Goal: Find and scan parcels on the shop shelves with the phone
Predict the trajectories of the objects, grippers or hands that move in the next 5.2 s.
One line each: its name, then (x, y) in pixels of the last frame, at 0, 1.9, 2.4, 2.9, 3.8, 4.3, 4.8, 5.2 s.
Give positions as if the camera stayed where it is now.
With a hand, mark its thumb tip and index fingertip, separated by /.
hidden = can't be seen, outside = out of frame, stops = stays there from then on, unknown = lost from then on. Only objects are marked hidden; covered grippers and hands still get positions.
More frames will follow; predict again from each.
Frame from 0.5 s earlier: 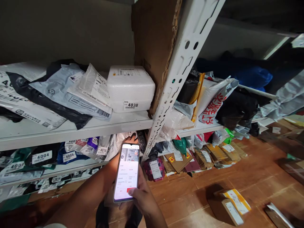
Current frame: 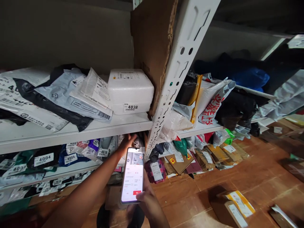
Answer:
smartphone: (133, 175) (142, 153) (145, 164) (145, 169) (147, 184) (142, 187) stops
black plastic parcel with shipping label: (136, 141) (131, 138) (130, 140) (130, 140) (134, 144) stops
left hand: (137, 136)/(133, 131) (129, 144)/(120, 131) (128, 144)/(120, 131) (128, 144)/(120, 130) (129, 145)/(122, 133) stops
right hand: (137, 198)/(137, 164) (147, 147)/(139, 144) (155, 184)/(146, 152) (153, 188)/(146, 157) (157, 201)/(144, 171) (152, 205)/(139, 174) unknown

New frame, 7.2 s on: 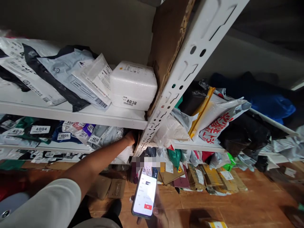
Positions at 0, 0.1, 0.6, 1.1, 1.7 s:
smartphone: (145, 192) (146, 197) (119, 193) outside outside
left hand: (143, 141)/(143, 136) (138, 143)/(139, 138) (109, 180)/(123, 187) outside outside
right hand: (154, 210)/(148, 179) (156, 214)/(148, 184) (117, 213)/(127, 183) outside/(56, 221) unknown

